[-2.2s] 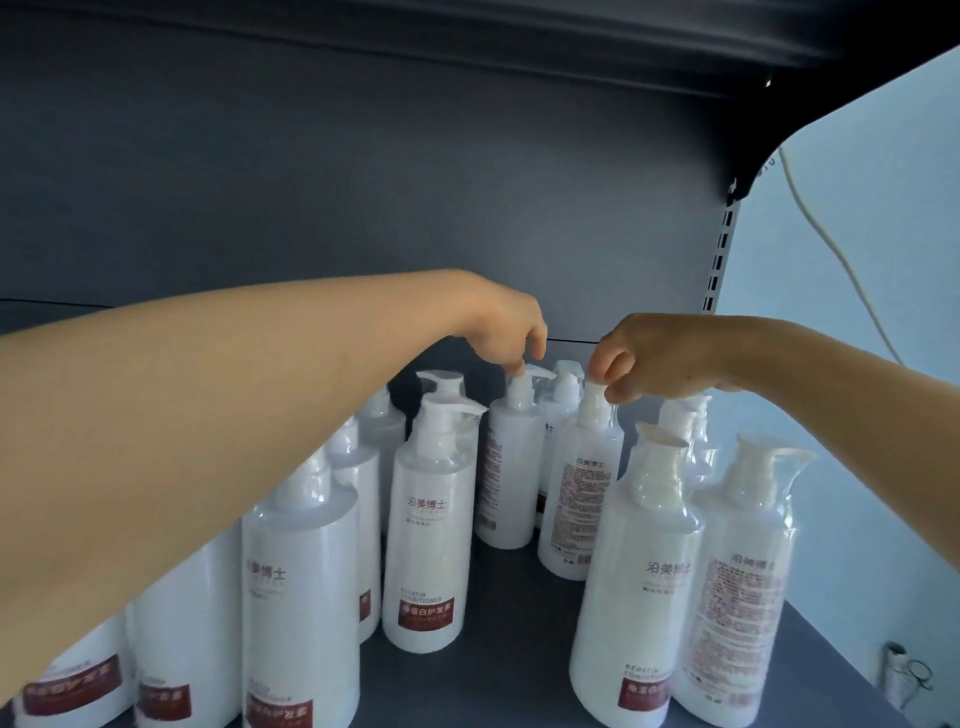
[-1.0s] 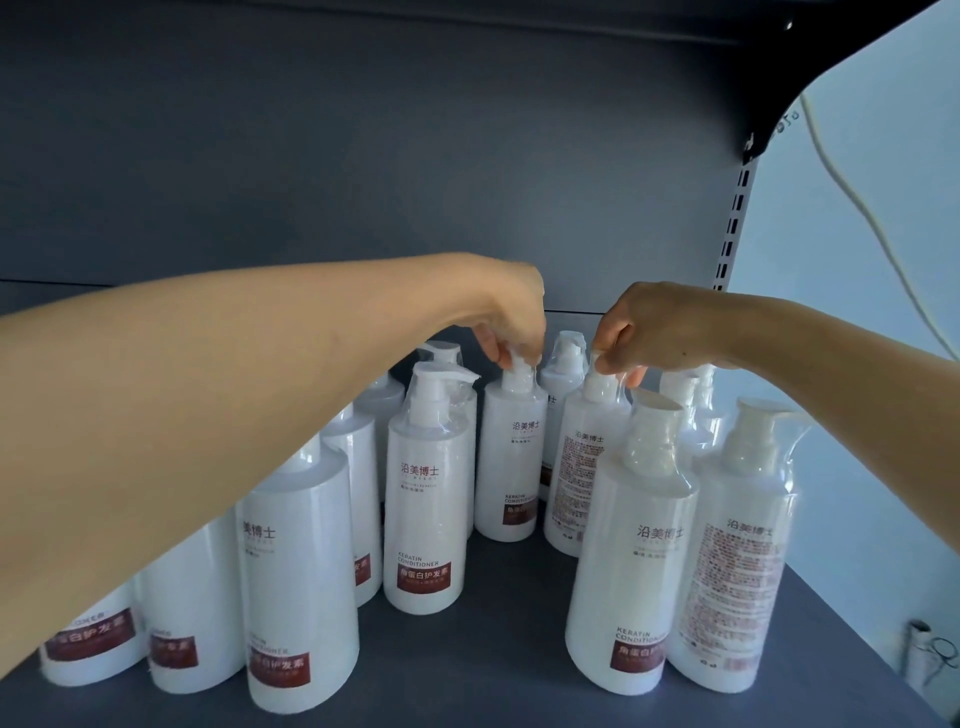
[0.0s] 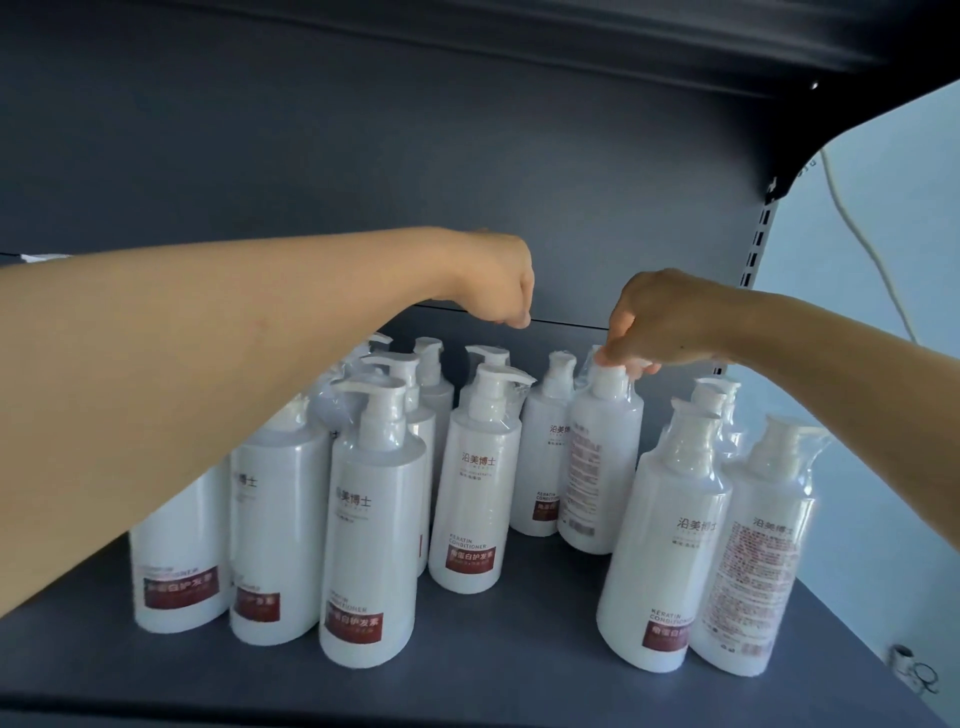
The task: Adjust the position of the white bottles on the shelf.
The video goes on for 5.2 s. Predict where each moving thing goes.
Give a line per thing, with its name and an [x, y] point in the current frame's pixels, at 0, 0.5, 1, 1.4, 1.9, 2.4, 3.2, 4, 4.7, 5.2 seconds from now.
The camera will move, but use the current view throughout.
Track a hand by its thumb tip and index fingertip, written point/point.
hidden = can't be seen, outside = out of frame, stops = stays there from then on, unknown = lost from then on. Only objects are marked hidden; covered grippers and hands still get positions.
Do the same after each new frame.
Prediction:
white pump bottle with red label: [598, 458] [575, 506] [571, 509] [564, 507] [558, 507] [555, 503] [549, 426] stops
white pump bottle with red label: [475, 492] [475, 492] [475, 492] [475, 492] [472, 493] [475, 496] [467, 515] [602, 672] stops
white pump bottle with red label: [663, 548] [663, 548] [663, 548] [663, 548] [663, 548] [663, 548] [663, 548] [664, 552] [583, 577] [467, 558]
white pump bottle with red label: [754, 558] [754, 558] [754, 558] [754, 558] [754, 558] [754, 558] [754, 558] [754, 558] [730, 566] [586, 572]
left hand: [528, 311]/[524, 319] [509, 323]/[510, 329] [496, 333]/[497, 337] [493, 341]/[492, 346] [499, 390]/[509, 378] [504, 388]/[510, 371] [504, 387]/[504, 371] [748, 423]/[718, 374] [623, 434]/[639, 445] [501, 418]/[517, 409]
right hand: [598, 357]/[622, 377] [576, 372]/[613, 399] [594, 409]/[570, 393] [574, 402]/[570, 396] [578, 398]/[563, 392] [569, 393]/[559, 388] [613, 394]/[591, 366] [792, 453]/[781, 403] [772, 429]/[756, 426] [604, 415]/[630, 427]

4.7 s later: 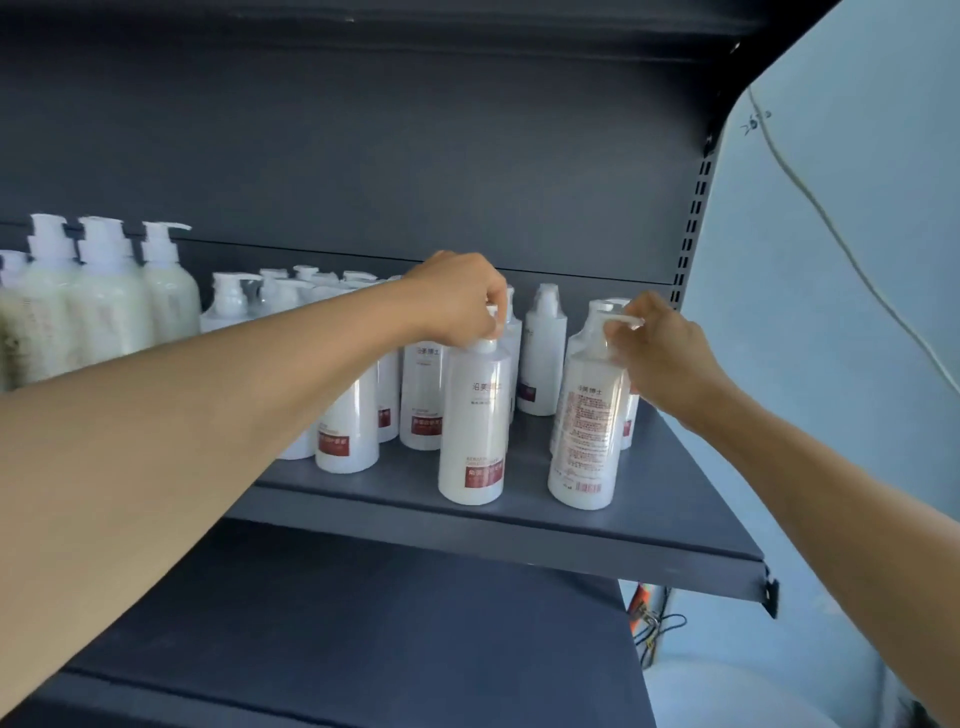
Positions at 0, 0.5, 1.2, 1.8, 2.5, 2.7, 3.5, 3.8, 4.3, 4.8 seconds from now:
white pump bottle with red label: [475, 417] [403, 405] [405, 403] stops
white pump bottle with red label: [590, 420] [475, 413] [473, 410] [475, 407] [483, 406] [481, 405] [477, 406] stops
left hand: [491, 314]/[506, 324] [415, 307]/[433, 306] [417, 312]/[433, 275] [390, 446]/[368, 338] [413, 452]/[425, 330] [405, 459]/[412, 334] [389, 483]/[408, 364] [416, 449]/[417, 351] [546, 277]/[560, 259] [530, 269]/[554, 280]
right hand: [613, 317]/[613, 320] [485, 306]/[509, 317] [419, 428]/[496, 410] [446, 469]/[489, 429] [464, 474]/[493, 439] [460, 472]/[490, 435] [458, 473]/[497, 435] [461, 478]/[501, 434] [631, 328]/[634, 291] [597, 316]/[582, 305]

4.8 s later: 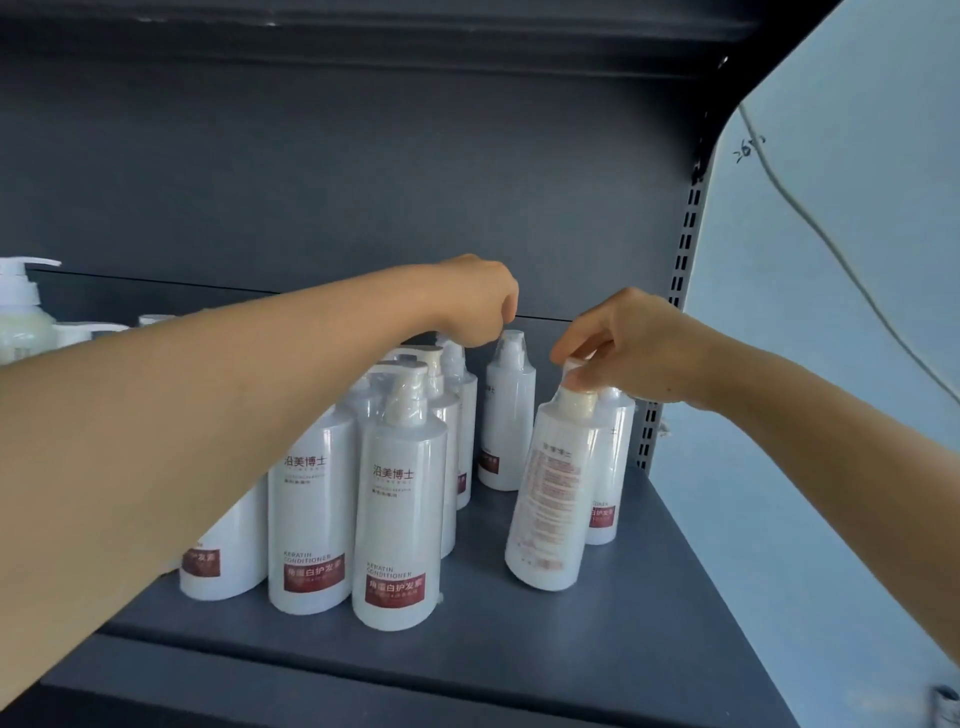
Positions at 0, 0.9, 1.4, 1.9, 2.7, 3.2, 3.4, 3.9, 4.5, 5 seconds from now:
white pump bottle with red label: [558, 483] [569, 500] [537, 529] [524, 530] [488, 524] stops
white pump bottle with red label: [507, 417] [502, 440] [489, 461] [489, 461] [477, 432] [474, 428] [474, 420] [478, 397] stops
white pump bottle with red label: [609, 468] [609, 468] [609, 468] [609, 468] [609, 468] [609, 468] [609, 468] [589, 456] [495, 372] [482, 367]
left hand: [482, 315]/[513, 328] [508, 355]/[505, 360] [505, 364]/[498, 370] [509, 360]/[525, 356] [491, 348]/[511, 371] [510, 369]/[497, 377] [513, 372]/[507, 383] [494, 297]/[505, 314] [458, 310]/[469, 317] [456, 304]/[471, 297]
right hand: [565, 378]/[546, 363] [565, 393]/[554, 393] [528, 417]/[517, 410] [548, 413]/[511, 401] [515, 404]/[463, 379] [549, 365]/[522, 329] [646, 328]/[612, 308] [605, 359]/[588, 367] [514, 349]/[503, 353] [548, 337]/[527, 318]

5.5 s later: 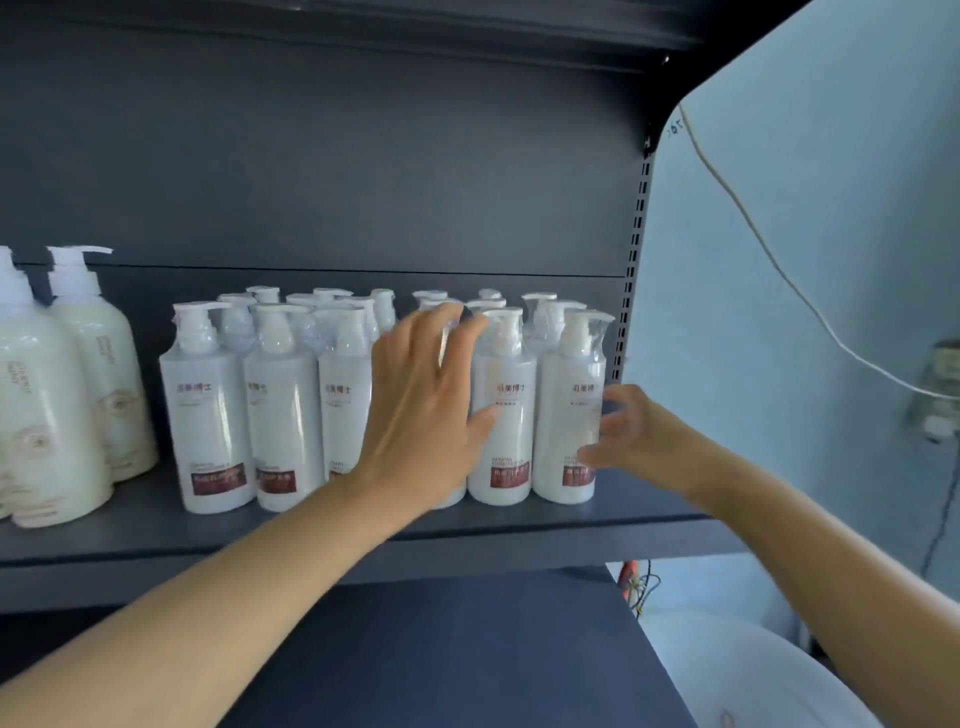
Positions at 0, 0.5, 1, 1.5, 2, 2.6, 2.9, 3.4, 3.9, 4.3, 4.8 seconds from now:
white pump bottle with red label: [447, 413] [447, 413] [438, 414] [439, 417] [440, 413] [437, 410] [433, 419] [432, 418] [429, 411] [420, 417] [420, 417]
left hand: [489, 409]/[473, 319] [494, 510]/[489, 384] [454, 504]/[410, 409] [454, 483]/[401, 410] [462, 481]/[398, 406] [450, 486]/[400, 408] [388, 509]/[340, 435] [370, 480]/[319, 426] [378, 475]/[323, 433] [301, 472]/[241, 430] [240, 477]/[209, 420]
right hand: [572, 456]/[588, 401] [550, 486]/[580, 438] [546, 476]/[580, 434] [547, 481]/[584, 444] [548, 478]/[580, 449] [547, 483]/[581, 451] [510, 483]/[545, 429] [425, 481]/[466, 451] [413, 476]/[463, 458] [403, 471]/[434, 439] [355, 486]/[390, 447]

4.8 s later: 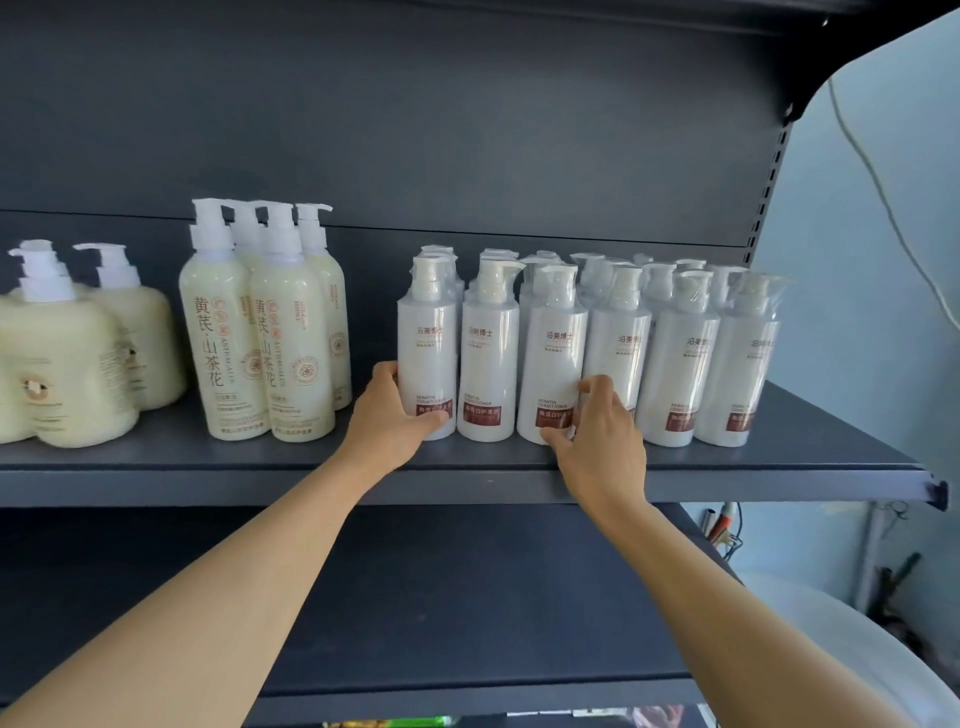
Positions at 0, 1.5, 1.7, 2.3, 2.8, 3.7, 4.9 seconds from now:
white pump bottle with red label: [489, 360] [491, 368] [490, 368] [491, 385] stops
left hand: [447, 411]/[410, 362] [445, 417]/[415, 368] [448, 403]/[417, 362] [432, 260]/[453, 256] [441, 265]/[453, 264] [452, 254]/[459, 258] [507, 363]/[399, 246]
right hand: [549, 423]/[579, 391] [486, 264]/[477, 271] [485, 260]/[484, 267] [492, 252]/[486, 260] [491, 256]/[484, 264] [497, 257]/[489, 260] [559, 279]/[549, 264]

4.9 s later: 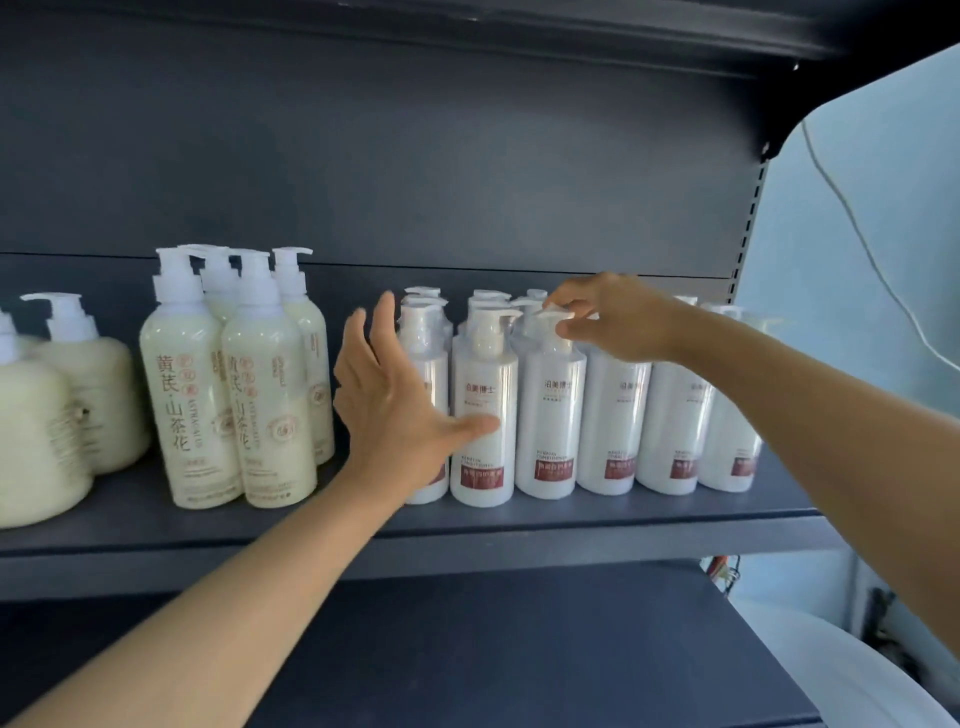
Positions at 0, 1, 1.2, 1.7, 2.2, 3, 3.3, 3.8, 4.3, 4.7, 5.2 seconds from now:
white pump bottle with red label: hidden hidden hidden hidden hidden hidden hidden hidden hidden [688, 302] [658, 312]
white pump bottle with red label: [734, 435] [734, 435] [734, 435] [734, 435] [734, 435] [734, 435] [734, 435] [749, 417] stops
white pump bottle with red label: [550, 416] [550, 415] [550, 415] [556, 435] stops
white pump bottle with red label: [425, 393] [418, 403] [417, 402] [406, 364] stops
left hand: [505, 418]/[386, 295] [500, 481]/[382, 369] [498, 484]/[380, 374] [560, 387]/[527, 284] [636, 307]/[618, 306] [641, 312]/[640, 313] [668, 303]/[648, 272] [724, 361]/[711, 304] [708, 388]/[687, 285] [667, 280]/[664, 272] [661, 308]/[657, 306]
right hand: [556, 325]/[544, 308] [547, 316]/[549, 303] [554, 316]/[552, 304] [721, 299]/[704, 276] [684, 325]/[668, 314] [682, 322]/[665, 318] [748, 277]/[723, 262] [754, 314]/[730, 322] [770, 409]/[769, 343] [769, 302]/[750, 307] [707, 311]/[695, 311]

